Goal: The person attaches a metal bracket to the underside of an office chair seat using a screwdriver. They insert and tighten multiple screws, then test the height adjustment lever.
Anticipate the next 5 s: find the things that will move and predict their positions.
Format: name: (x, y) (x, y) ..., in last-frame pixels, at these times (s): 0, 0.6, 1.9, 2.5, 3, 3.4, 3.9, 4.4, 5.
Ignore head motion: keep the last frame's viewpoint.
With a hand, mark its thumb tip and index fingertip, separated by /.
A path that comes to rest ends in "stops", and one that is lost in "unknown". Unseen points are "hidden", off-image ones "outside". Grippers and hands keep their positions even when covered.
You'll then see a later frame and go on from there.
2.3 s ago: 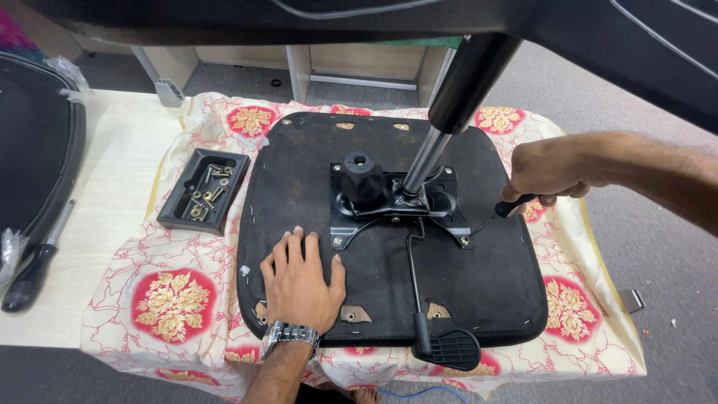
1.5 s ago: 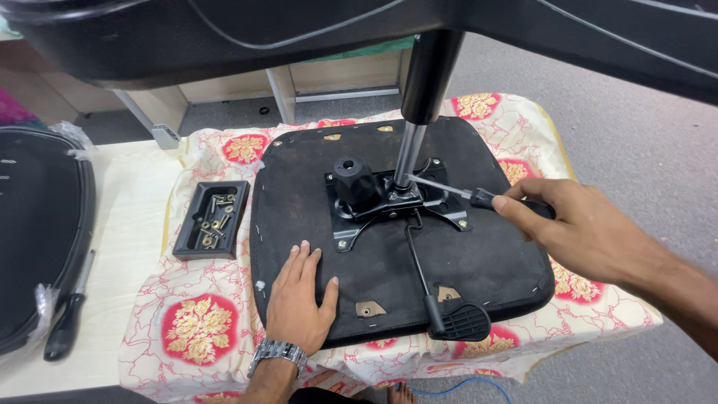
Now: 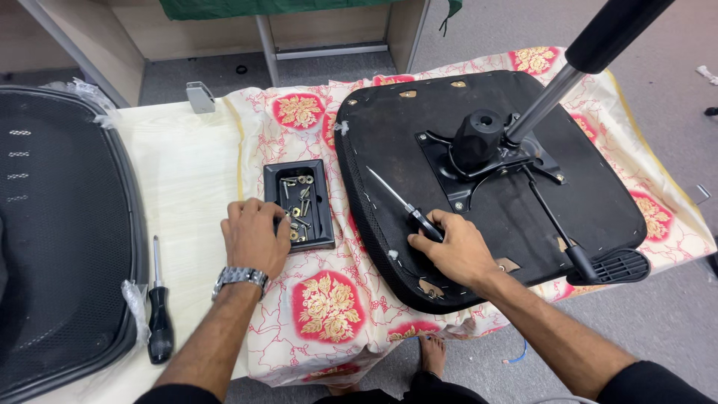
flathead screwdriver with black handle: (416, 215) (416, 227) (419, 213) (387, 226) (431, 217) (434, 223) (528, 254) (517, 256) (478, 220)
brass washer: hidden hidden (294, 205) (360, 264) (404, 240) (406, 244) (512, 284) (499, 286) hidden
metal screw: hidden hidden hidden hidden hidden hidden (298, 252) (325, 272) (440, 270)
left hand: (290, 223)/(282, 217) (285, 204)/(281, 192) (300, 204)/(295, 203) (355, 256)/(352, 250) (307, 222)/(305, 208) (310, 219)/(302, 218) (292, 250)/(292, 242) (321, 268)/(322, 261) (441, 249)/(431, 231)
right hand: (414, 239)/(421, 237) (414, 251)/(430, 260) (416, 213)/(416, 238) (359, 259)/(362, 267) (409, 237)/(408, 244) (411, 242)/(410, 248) (513, 280)/(523, 293) (498, 290)/(508, 292) (457, 251)/(447, 239)

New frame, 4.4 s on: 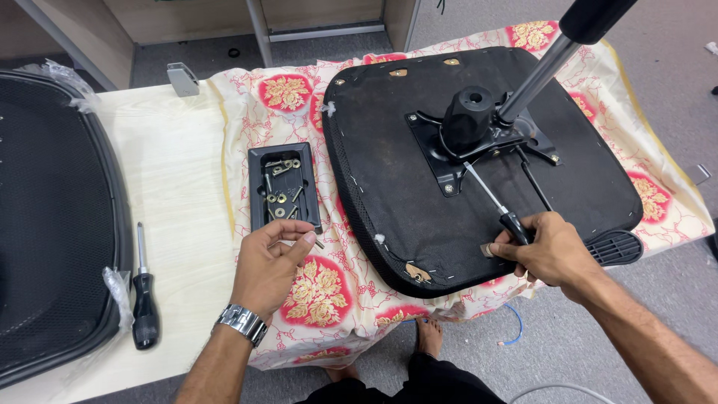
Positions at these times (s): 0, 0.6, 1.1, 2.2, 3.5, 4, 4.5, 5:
flathead screwdriver with black handle: (508, 219) (467, 181) (506, 213) (522, 226) (502, 231) (502, 232) (513, 223) (512, 222)
metal screw: (317, 242) (432, 233) (478, 235) (496, 240) hidden hidden (494, 242) (493, 242)
left hand: (314, 238)/(314, 231) (432, 211)/(422, 195) (475, 226)/(473, 223) (467, 290)/(486, 240) stops
right hand: (489, 253)/(499, 256) (448, 212)/(437, 202) (481, 241)/(473, 238) (505, 243)/(514, 244) (495, 243)/(512, 252) (489, 243)/(513, 255) (499, 234)/(514, 251) (500, 237)/(512, 250)

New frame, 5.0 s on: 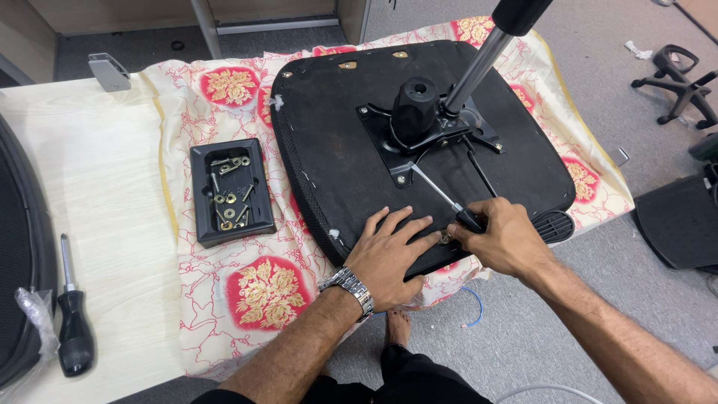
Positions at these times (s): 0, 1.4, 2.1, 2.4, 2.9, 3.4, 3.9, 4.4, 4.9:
flathead screwdriver with black handle: (462, 214) (418, 211) (406, 243) (408, 244) (395, 246) (405, 241) (400, 241) (397, 244) (385, 243)
brass washer: hidden hidden (376, 257) (379, 261) (380, 259) (376, 267) (377, 266) (382, 267) (374, 272)
left hand: (421, 281)/(435, 236) (235, 220)/(226, 218) (371, 256)/(368, 257) (376, 260)/(371, 260) (366, 267)/(354, 265) stops
right hand: (451, 229)/(463, 241) (401, 221)/(407, 235) (384, 258)/(381, 269) (386, 261)/(382, 268) (386, 263)/(390, 264) (382, 265)/(384, 262) (383, 272)/(388, 268) (384, 269)/(389, 278) (377, 272)/(388, 278)

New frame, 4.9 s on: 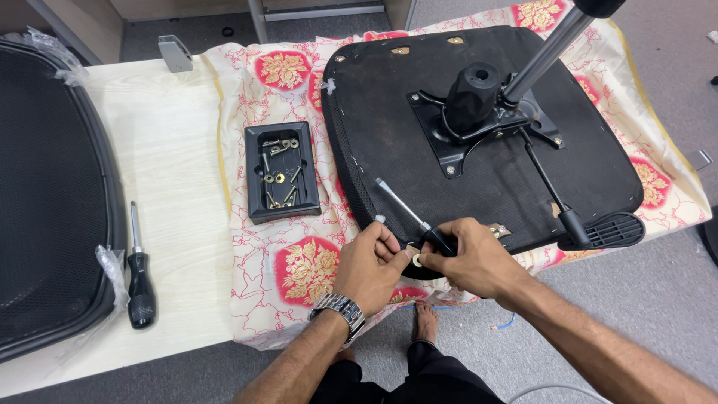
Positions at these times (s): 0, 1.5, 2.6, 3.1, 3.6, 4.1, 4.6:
flathead screwdriver with black handle: (430, 231) (457, 220) (440, 214) (444, 239) (433, 236) stops
metal screw: hidden hidden (413, 230) (423, 253) hidden hidden hidden
left hand: (410, 249)/(394, 254) (292, 204)/(284, 203) (393, 238)/(391, 229) (413, 253)/(388, 242) stops
right hand: (419, 259)/(430, 267) (438, 238)/(440, 246) (423, 237)/(419, 228) (433, 259)/(427, 247) (413, 250)/(438, 266) (410, 253)/(440, 270) (413, 247)/(433, 261)

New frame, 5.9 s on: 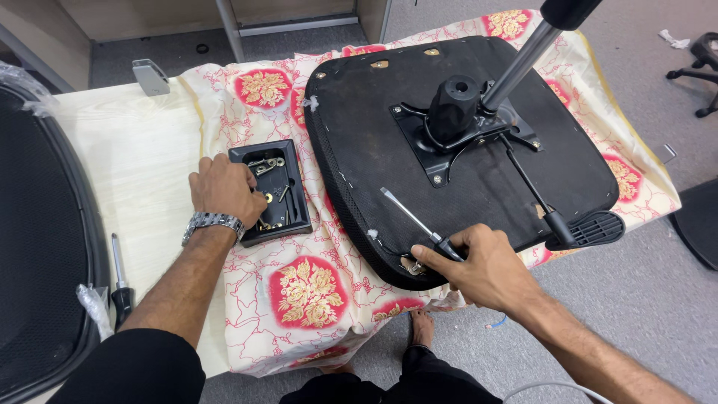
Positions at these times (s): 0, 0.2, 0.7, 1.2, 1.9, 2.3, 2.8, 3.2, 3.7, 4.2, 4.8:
flathead screwdriver with black handle: (441, 244) (451, 239) (458, 227) (449, 225) (457, 222) (433, 197) (440, 212) (465, 208) (470, 205) (465, 203) (457, 203)
metal screw: hidden hidden hidden (265, 180) (286, 157) (381, 212) (392, 229) (420, 218) (425, 215) (421, 213) (416, 215)
left hand: (254, 199)/(250, 190) (257, 185)/(257, 169) (262, 173)/(258, 172) (270, 190)/(269, 188) (287, 166)/(284, 156) (378, 217)/(377, 211) (352, 220)/(347, 219) (253, 220)/(242, 211) (269, 210)/(257, 200) (263, 221)/(258, 209) (275, 209)/(264, 210)
right hand: (414, 253)/(448, 279) (427, 248)/(453, 277) (437, 239)/(455, 263) (431, 240)/(445, 261) (434, 235)/(453, 257) (393, 213)/(385, 213) (405, 232)/(403, 236) (430, 221)/(428, 225) (436, 217)/(432, 222) (429, 213)/(428, 219) (426, 215)/(425, 221)

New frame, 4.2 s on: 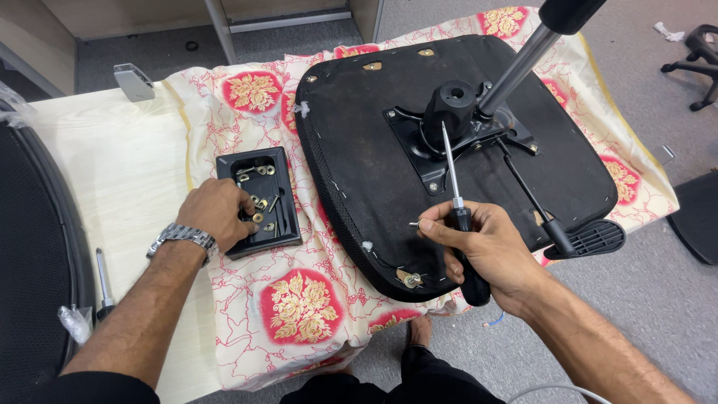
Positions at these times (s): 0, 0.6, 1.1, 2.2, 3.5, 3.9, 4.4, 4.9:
flathead screwdriver with black handle: (460, 213) (452, 213) (465, 215) (558, 220) (585, 194) (558, 201) stops
metal screw: (415, 223) (410, 226) (434, 230) hidden (563, 209) (539, 221) stops
brass washer: hidden hidden (287, 227) hidden (554, 227) stops
left hand: (252, 231)/(247, 218) (265, 217)/(254, 218) (285, 224)/(283, 225) (417, 242)/(387, 237) (441, 283)/(356, 247) (439, 291)/(361, 247) stops
right hand: (423, 224)/(422, 230) (420, 225)/(419, 232) (447, 224)/(435, 226) (547, 234)/(545, 237) (573, 212)/(561, 212) (546, 221)/(540, 224) stops

